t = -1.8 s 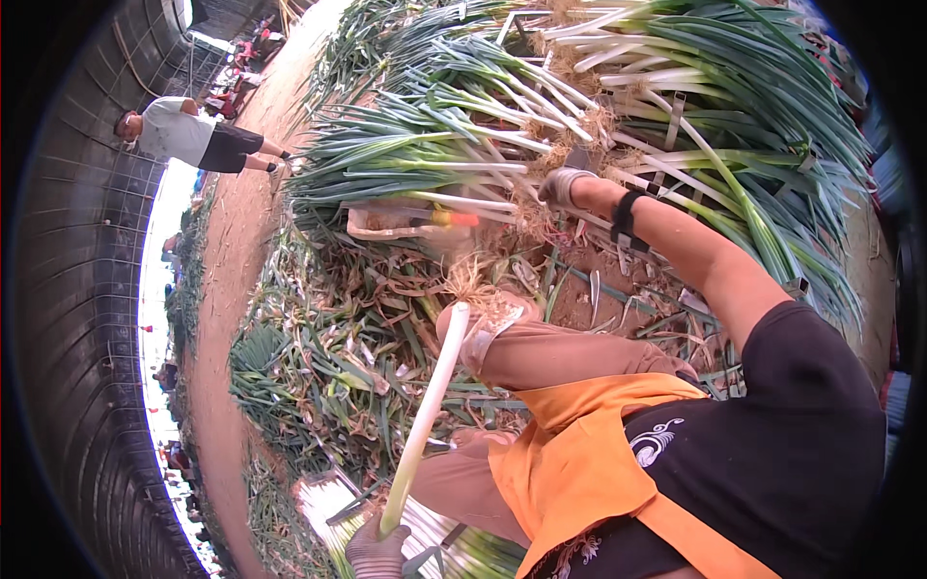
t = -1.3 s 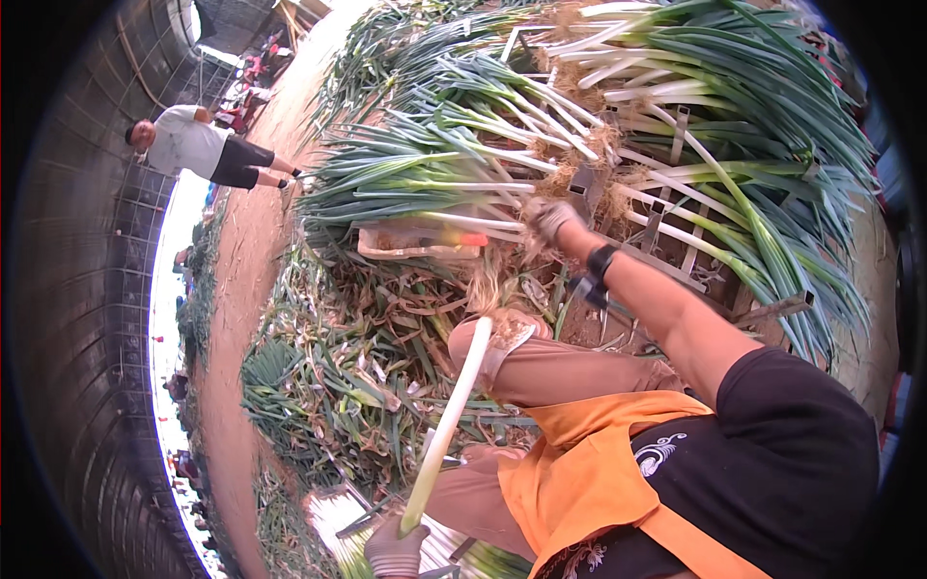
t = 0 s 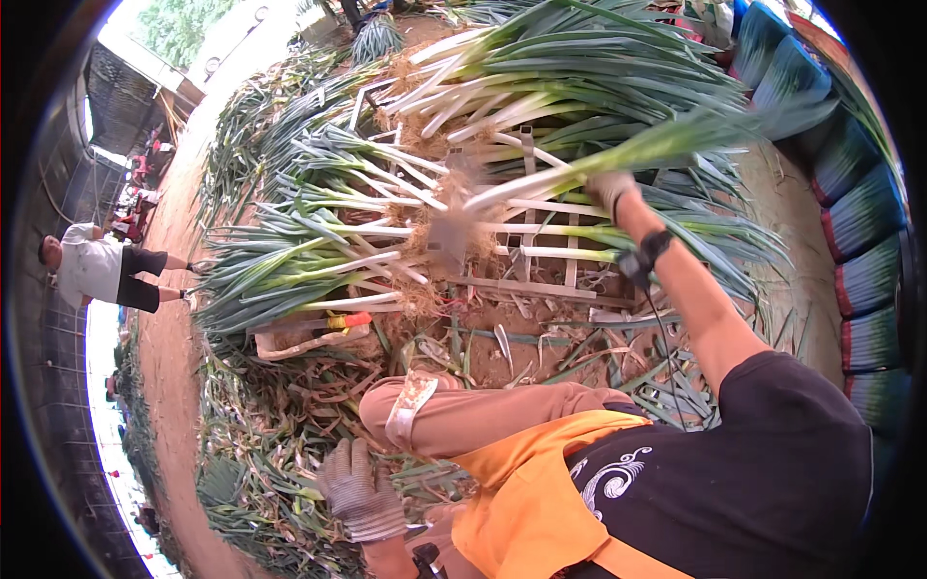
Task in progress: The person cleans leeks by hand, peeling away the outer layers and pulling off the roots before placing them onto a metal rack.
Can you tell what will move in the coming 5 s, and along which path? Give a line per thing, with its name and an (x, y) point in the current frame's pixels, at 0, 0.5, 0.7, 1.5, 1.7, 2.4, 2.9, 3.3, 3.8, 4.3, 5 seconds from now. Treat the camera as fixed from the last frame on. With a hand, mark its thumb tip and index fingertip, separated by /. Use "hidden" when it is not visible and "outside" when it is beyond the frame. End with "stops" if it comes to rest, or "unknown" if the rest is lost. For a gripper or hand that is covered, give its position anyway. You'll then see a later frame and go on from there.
slender leek with green leaves: (594, 169) (601, 189) (611, 187) hidden hidden hidden hidden hidden hidden hidden hidden
leek with pale green neck: hidden hidden hidden (595, 173) (595, 172) (591, 173) (586, 179) (577, 182) (527, 70) hidden hidden
left hand: (380, 473)/(359, 450) (387, 520)/(368, 508) (409, 530)/(396, 522) (414, 531)/(407, 523) (419, 531)/(410, 523) (435, 502)/(429, 497) (434, 542)/(430, 535) (422, 509)/(417, 501) (434, 476)/(428, 468) (439, 474)/(431, 463) (409, 516)/(405, 508)
right hand: (587, 184)/(583, 184) (587, 200)/(594, 191) (603, 201)/(608, 191) (602, 167)/(599, 164) (607, 162)/(607, 161) (587, 205)/(587, 191) (589, 178)/(587, 177) (598, 175)/(599, 174) (630, 101)/(603, 68) unknown

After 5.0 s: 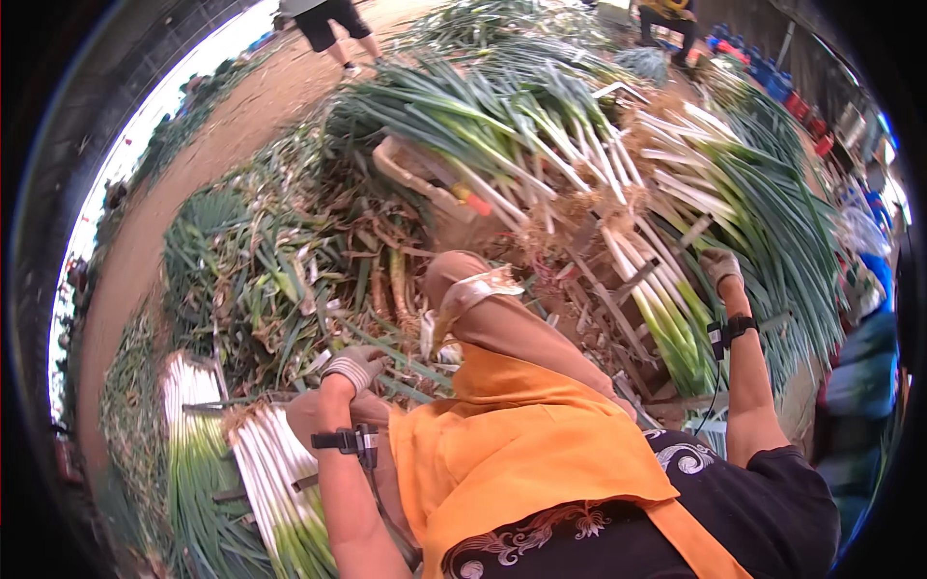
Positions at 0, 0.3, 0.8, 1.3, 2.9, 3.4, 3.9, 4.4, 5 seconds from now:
thick leek with broad leaves: hidden (397, 260) (397, 260) (394, 242) (245, 341) (213, 317) (257, 262) (263, 326) (273, 293)
left hand: (381, 363)/(381, 355) (338, 315)/(341, 307) (306, 320)/(309, 315) (320, 324)/(321, 316) (383, 339)/(375, 334) (230, 355)/(241, 325) (344, 308)/(324, 288) (263, 328)/(297, 305) (287, 299)/(281, 294)
right hand: (699, 264)/(703, 252) (477, 209)/(475, 206) (433, 331)/(436, 319) (390, 283)/(394, 291) (407, 373)/(399, 355) (414, 387)/(411, 373) (278, 276)/(262, 250) (435, 281)/(433, 278) (367, 318)/(382, 314)

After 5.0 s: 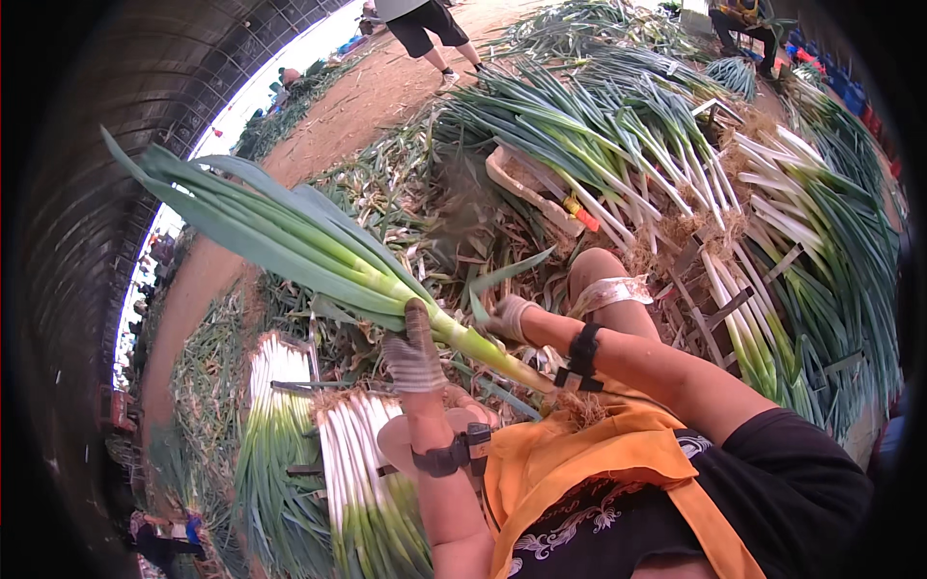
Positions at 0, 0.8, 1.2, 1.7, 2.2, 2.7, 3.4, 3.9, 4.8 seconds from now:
thick leek with broad leaves: (391, 294) (397, 305) (400, 320) (245, 361) (323, 320) (328, 331) (318, 342) (224, 369) (359, 363)
left hand: (414, 302)/(403, 296) (415, 308)/(417, 313) (413, 325)/(432, 319) (244, 358)/(272, 337) (361, 338)/(372, 327) (446, 374)/(443, 372) (342, 341)/(347, 320) (206, 349)/(218, 340) (383, 353)/(386, 349)
right hand: (478, 325)/(492, 322) (480, 361)/(473, 341) (520, 369)/(517, 370) (537, 373)/(520, 349) (467, 378)/(462, 353) (497, 413)/(488, 400) (440, 328)/(420, 325) (577, 354)/(577, 350) (507, 412)/(507, 409)

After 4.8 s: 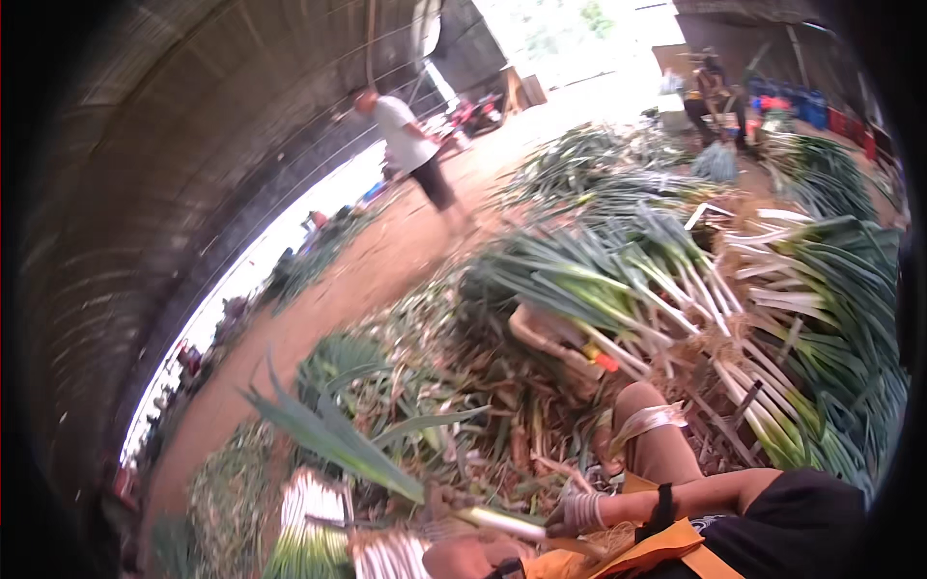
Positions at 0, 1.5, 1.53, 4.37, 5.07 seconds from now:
thick leek with broad leaves: (413, 492) (412, 493) (409, 492) (405, 534) (399, 487)
left hand: (437, 485)/(439, 482) (425, 483)/(430, 493) (427, 484)/(433, 493) (424, 540)/(417, 524) (398, 487)/(393, 481)
right hand: (549, 534)/(548, 532) (564, 546)/(555, 541) (565, 545)/(558, 541) (636, 527)/(628, 528) (550, 528)/(536, 521)

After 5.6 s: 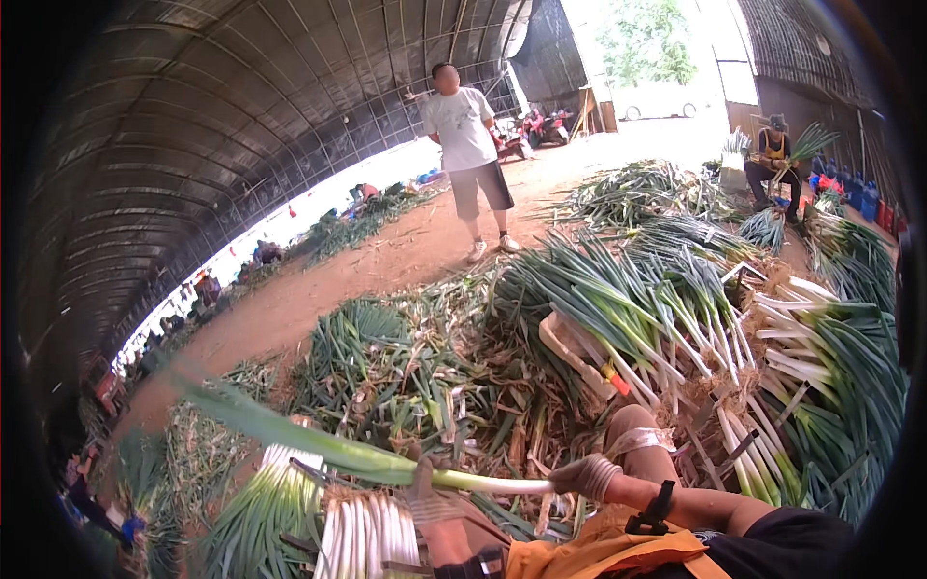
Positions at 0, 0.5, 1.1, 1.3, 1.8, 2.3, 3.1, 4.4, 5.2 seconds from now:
thick leek with broad leaves: (391, 468) (438, 491) (447, 495) (441, 494) (451, 496) (403, 503) (488, 518) (215, 562) outside
left hand: (421, 462)/(417, 452) (447, 484)/(438, 473) (428, 497)/(422, 485) (423, 501)/(416, 486) (434, 509)/(424, 496) (387, 511)/(382, 501) (495, 530)/(479, 509) (228, 572)/(209, 552) outside
right hand: (554, 490)/(550, 482) (567, 459)/(566, 456) (657, 433)/(651, 419) (595, 435)/(600, 400) (585, 374)/(586, 376) (569, 408)/(560, 384) (580, 418)/(579, 413) (535, 396)/(534, 394) (580, 502)/(575, 500)

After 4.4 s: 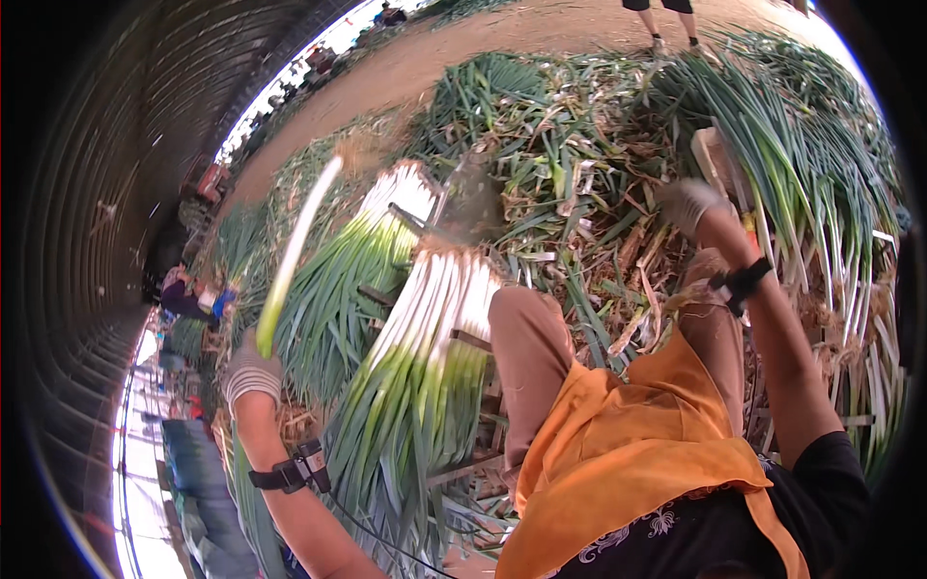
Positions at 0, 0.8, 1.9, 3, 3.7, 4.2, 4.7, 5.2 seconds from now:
thick leek with broad leaves: (265, 336) (376, 367) (376, 356) (392, 347) (376, 369) stops
left hand: (276, 347)/(261, 325) (403, 383)/(393, 369) (385, 365)/(374, 355) (401, 351)/(389, 352) (385, 388)/(366, 383) (386, 381)/(379, 383) (388, 382)/(379, 387) (383, 377)/(371, 382)
right hand: (685, 207)/(683, 204) (665, 348)/(662, 342) (649, 354)/(653, 353) (630, 321)/(632, 321) (418, 310)/(416, 308) (418, 304)/(420, 303) (425, 294)/(419, 289) (417, 285)/(410, 285)

